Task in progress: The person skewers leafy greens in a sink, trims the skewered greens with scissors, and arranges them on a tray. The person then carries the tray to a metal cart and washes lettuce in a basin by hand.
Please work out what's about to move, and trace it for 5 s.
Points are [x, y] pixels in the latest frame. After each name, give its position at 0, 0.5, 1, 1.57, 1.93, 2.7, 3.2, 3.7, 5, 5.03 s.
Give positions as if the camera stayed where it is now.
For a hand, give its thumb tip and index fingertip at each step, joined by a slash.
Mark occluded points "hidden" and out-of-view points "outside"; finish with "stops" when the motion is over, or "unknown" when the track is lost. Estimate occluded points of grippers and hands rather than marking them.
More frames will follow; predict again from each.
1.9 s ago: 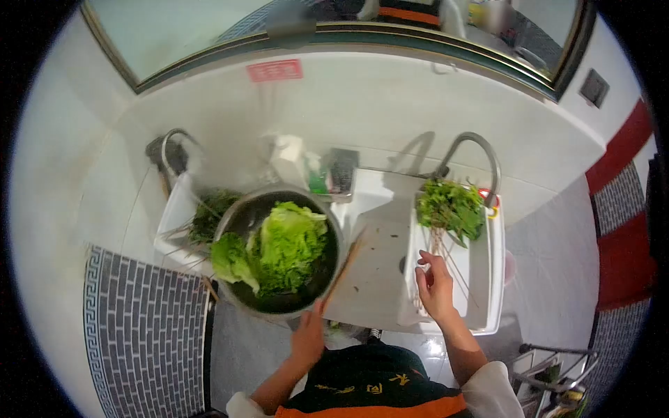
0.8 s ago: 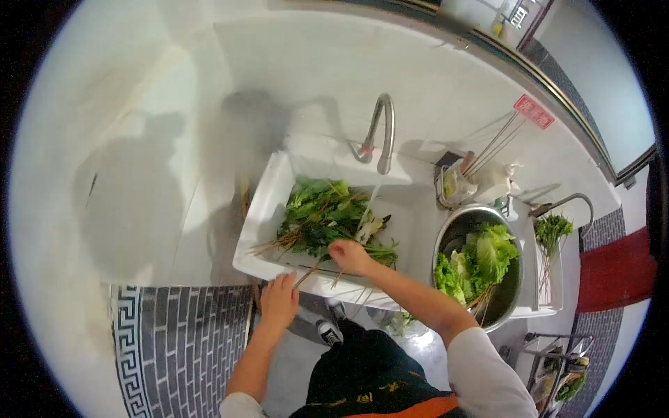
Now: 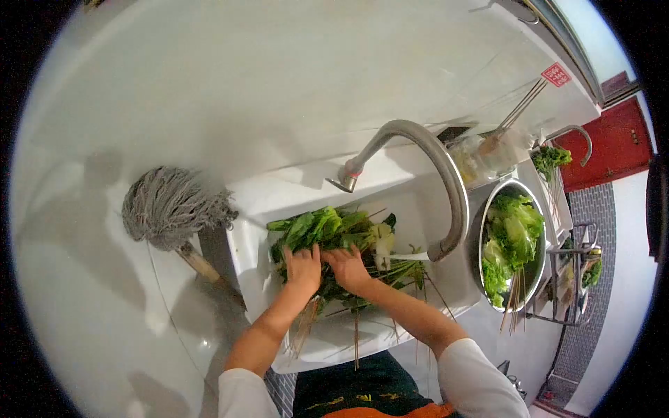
bunch of skewered light green lettuce: [326, 223] [326, 223] [326, 223] [328, 227] [324, 228] [305, 230] [276, 250] [279, 241] [300, 267] [299, 267]
left hand: [316, 275]/[316, 247] [323, 277]/[319, 280] [318, 297]/[318, 288] [320, 283]/[310, 283] [311, 272]/[308, 277] [289, 284]/[296, 285] [280, 307]/[277, 290] [276, 294]/[273, 282] [284, 334]/[279, 330] [284, 334]/[280, 330]
right hand: [338, 267]/[328, 252] [350, 232]/[347, 221] [327, 283]/[331, 280] [356, 290]/[359, 288] [357, 287]/[360, 286] [328, 258]/[332, 258] [325, 265]/[328, 262] [310, 284]/[311, 278] [357, 219]/[341, 218] [356, 219]/[340, 218]

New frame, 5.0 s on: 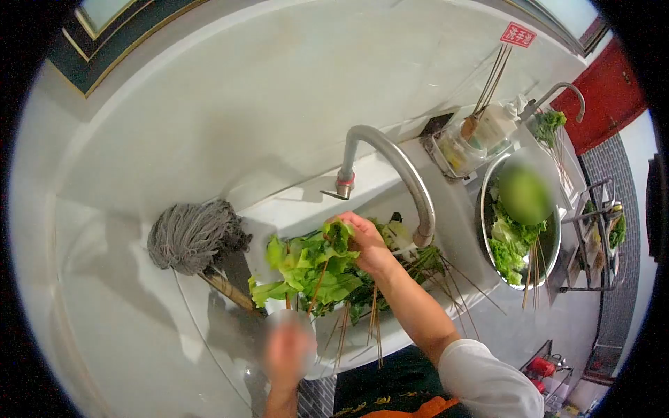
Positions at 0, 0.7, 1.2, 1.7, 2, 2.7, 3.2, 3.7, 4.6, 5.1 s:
bunch of skewered light green lettuce: [303, 272] [306, 272] [310, 273] [308, 265] [316, 260] [328, 266] [325, 268] [326, 263] [275, 262] [268, 260]
bunch of skewered long-stemmed greens: [421, 265] [421, 265] [421, 265] [421, 265] [421, 265] [421, 265] [421, 265] [421, 265] [421, 265] [405, 269]
left hand: [299, 335]/[295, 332] [300, 336]/[295, 333] [306, 340]/[305, 338] [306, 326]/[309, 322] [316, 319]/[319, 313] [323, 309]/[323, 306] [328, 314]/[325, 309] [334, 316]/[326, 308] [300, 317]/[286, 297] [293, 317]/[279, 298]
right hand: [345, 221]/[332, 223] [346, 222]/[331, 228] [346, 233]/[335, 239] [376, 242]/[361, 245] [329, 287]/[326, 287] [340, 297]/[336, 296] [348, 287]/[342, 283] [333, 294]/[327, 291] [375, 288]/[384, 276] [427, 268]/[426, 254]

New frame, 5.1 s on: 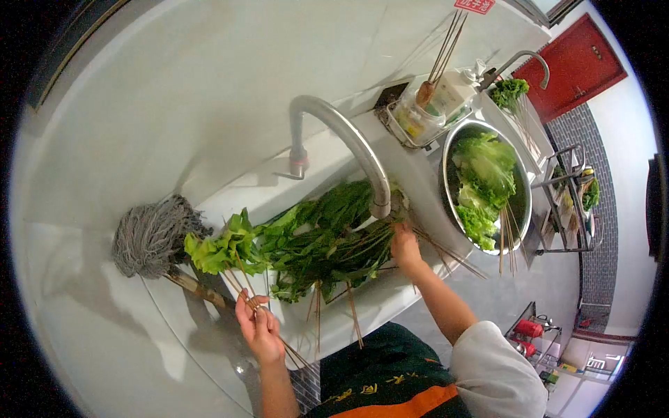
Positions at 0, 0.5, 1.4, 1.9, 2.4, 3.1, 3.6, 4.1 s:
bunch of skewered light green lettuce: [227, 252] [236, 249] [233, 251] [250, 245] [245, 247] [261, 244] [290, 232] [266, 243]
bunch of skewered long-stemmed greens: [371, 245] [374, 241] [376, 244] [376, 244] [395, 237] stops
left hand: [260, 308]/[244, 290] [266, 304]/[264, 297] [264, 306]/[261, 299] [272, 305]/[270, 296] [280, 312]/[270, 298] [276, 313]/[283, 293] [326, 280]/[323, 271] [288, 286]/[286, 275]
right hand: [395, 241]/[392, 227] [404, 226]/[403, 219] [397, 209]/[406, 201] [392, 193]/[386, 185] [428, 236]/[431, 227] [381, 253]/[382, 250] [335, 306]/[334, 297] [382, 236]/[388, 230]

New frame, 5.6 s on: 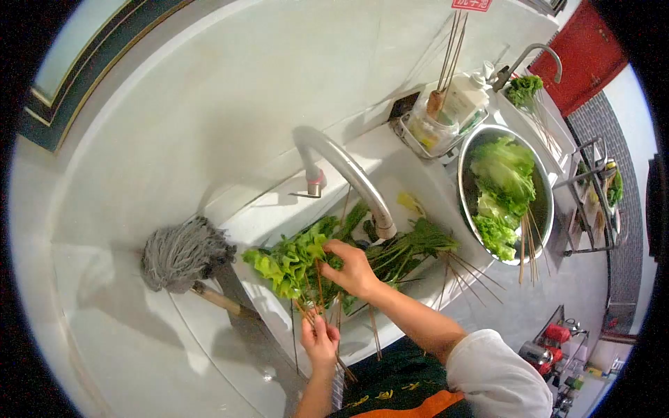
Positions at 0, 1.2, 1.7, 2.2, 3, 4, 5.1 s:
bunch of skewered light green lettuce: [291, 266] [270, 306] [248, 300] [246, 284] [249, 294] [267, 311] [264, 308]
light green lettuce leaf: hidden hidden hidden hidden [335, 226] [331, 221] [319, 235]
left hand: [317, 316]/[321, 312] [318, 349]/[321, 343] [293, 341]/[298, 338] [295, 323]/[299, 325] [286, 347]/[288, 348] [303, 368]/[298, 358] [291, 366]/[287, 356]
right hand: [324, 269]/[325, 251] [315, 309]/[290, 276] [347, 222]/[355, 220] [313, 259]/[304, 265] [335, 232]/[338, 227] [332, 236]/[332, 221] [330, 246]/[325, 226]

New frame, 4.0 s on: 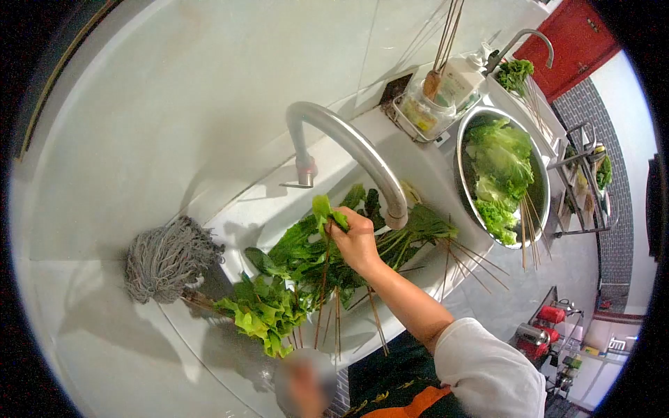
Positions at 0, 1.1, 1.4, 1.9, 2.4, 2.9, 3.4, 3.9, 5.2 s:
bunch of skewered light green lettuce: [263, 313] [261, 312] [260, 309] [259, 309] [261, 305] [265, 309] [266, 311] [271, 306] [241, 323]
light green lettuce leaf: [327, 212] [315, 228] [307, 264] [316, 263] [322, 257] [331, 263] [330, 265] [334, 260] hidden
light green lettuce leaf: [353, 196] [353, 196] [353, 196] [352, 195] [325, 197] [325, 210] [324, 214] [331, 241] hidden
left hand: [309, 372]/[301, 361] [297, 372]/[290, 362] [297, 371]/[292, 364] [291, 367]/[287, 363] [297, 364]/[295, 365] [305, 369]/[297, 362] [306, 372]/[297, 362] [312, 366]/[305, 359] [289, 367]/[293, 367]
right hand: [330, 228]/[329, 212] [328, 239]/[321, 218] [323, 270]/[308, 249] [339, 204]/[352, 206] [326, 217]/[327, 208] [331, 230]/[331, 225] [331, 233]/[330, 226] [346, 263]/[353, 245] [337, 246]/[338, 239]

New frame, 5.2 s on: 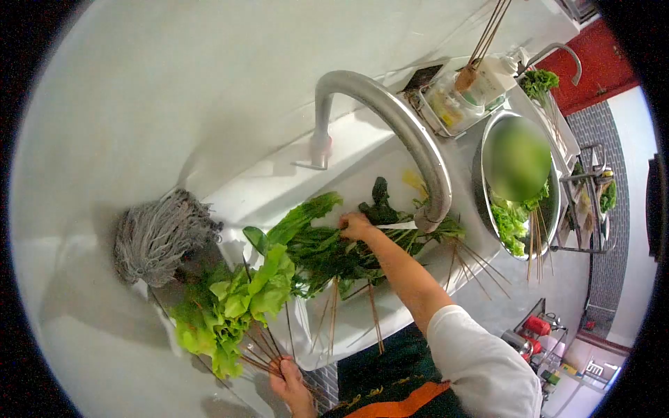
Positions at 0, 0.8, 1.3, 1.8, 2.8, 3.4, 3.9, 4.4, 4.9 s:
bunch of skewered light green lettuce: [235, 310] [239, 308] [236, 317] [233, 320] [229, 321] [212, 301] [232, 284] [227, 291] [215, 307]
bunch of skewered dark leafy greens: [334, 258] [334, 258] [362, 219] [354, 211] [353, 223] stops
skewer with lettuce leaf: hidden hidden hidden hidden [323, 204] [275, 216] [281, 231] hidden hidden
left hand: [284, 361]/[288, 360] [287, 359]/[291, 357] [288, 364]/[293, 362] [284, 368]/[289, 367] [284, 367]/[287, 367] [286, 340]/[289, 337] [298, 326]/[298, 321] [293, 339]/[290, 334] [279, 347]/[279, 348]
right hand: [341, 233]/[343, 225] [375, 291]/[379, 273] [401, 250]/[398, 240] [332, 218]/[329, 226] [351, 223]/[355, 216] [334, 242]/[324, 225] [297, 292]/[292, 278] [334, 265]/[335, 258] [312, 276]/[312, 264]

